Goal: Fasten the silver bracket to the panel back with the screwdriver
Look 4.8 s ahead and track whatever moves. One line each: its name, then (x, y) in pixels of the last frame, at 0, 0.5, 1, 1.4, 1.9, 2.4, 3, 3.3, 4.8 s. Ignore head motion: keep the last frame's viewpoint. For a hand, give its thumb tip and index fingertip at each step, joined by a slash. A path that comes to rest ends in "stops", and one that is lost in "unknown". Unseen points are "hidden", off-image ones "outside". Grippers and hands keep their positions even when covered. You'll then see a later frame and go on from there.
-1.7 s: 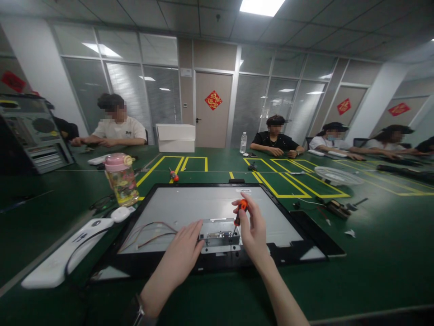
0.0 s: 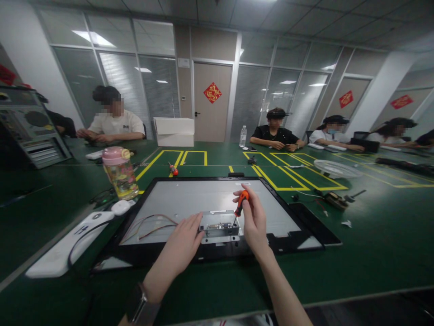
orange and black screwdriver: (240, 206) (240, 208) (241, 209) (242, 211) (242, 212) (242, 208) (234, 209) (226, 215) (224, 215)
right hand: (246, 201)/(242, 186) (244, 203)/(240, 192) (243, 203)/(242, 192) (250, 204)/(242, 191) (248, 203)/(242, 191) (245, 202)/(245, 189) (242, 201)/(247, 194) (231, 207)/(234, 199) (231, 206)/(230, 203)

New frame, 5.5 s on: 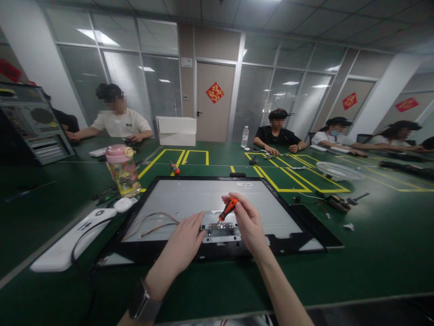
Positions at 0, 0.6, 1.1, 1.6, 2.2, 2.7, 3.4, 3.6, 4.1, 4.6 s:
orange and black screwdriver: (226, 213) (226, 213) (226, 214) (226, 215) (226, 215) (226, 215) (226, 214) (224, 213) (213, 207) (219, 207)
right hand: (236, 204)/(230, 196) (238, 202)/(231, 199) (238, 203)/(230, 197) (237, 204)/(231, 199) (238, 203)/(231, 202) (236, 205)/(232, 199) (235, 203)/(230, 200) (233, 202)/(225, 202) (216, 193)/(210, 189) (227, 192)/(221, 191)

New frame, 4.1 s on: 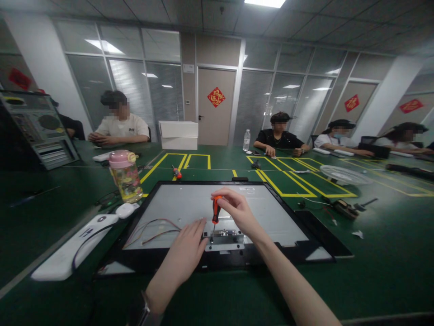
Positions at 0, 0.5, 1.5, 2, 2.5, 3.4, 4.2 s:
right hand: (218, 199)/(212, 195) (230, 198)/(224, 197) (231, 200)/(224, 199) (228, 201)/(221, 196) stops

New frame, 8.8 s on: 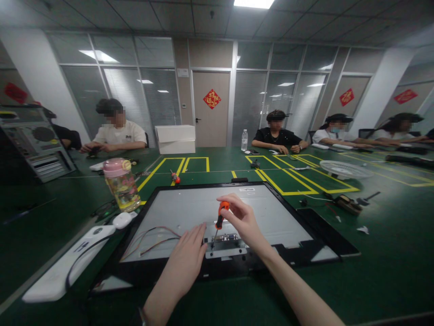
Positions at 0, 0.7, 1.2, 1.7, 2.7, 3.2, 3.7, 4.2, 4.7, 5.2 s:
right hand: (223, 209)/(218, 202) (224, 208)/(216, 201) (224, 206)/(217, 201) (227, 204)/(220, 204) (227, 205)/(219, 197) (227, 203)/(219, 192) (224, 207)/(218, 195) (221, 208)/(219, 198) (226, 206)/(220, 204) (228, 205)/(220, 202)

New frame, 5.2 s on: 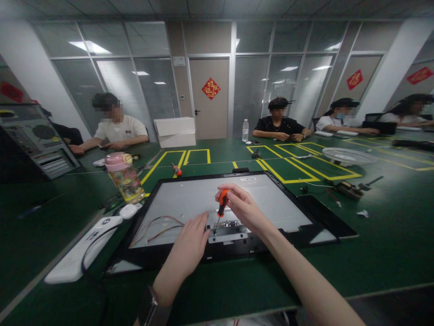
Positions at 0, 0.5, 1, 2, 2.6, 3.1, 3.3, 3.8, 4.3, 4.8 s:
right hand: (227, 193)/(219, 191) (229, 191)/(219, 190) (226, 193)/(218, 193) (224, 195)/(220, 193) (229, 190)/(220, 190) (227, 192)/(218, 191) (224, 195)/(218, 190) (224, 195)/(215, 194) (227, 193)/(215, 189) (221, 200)/(221, 184)

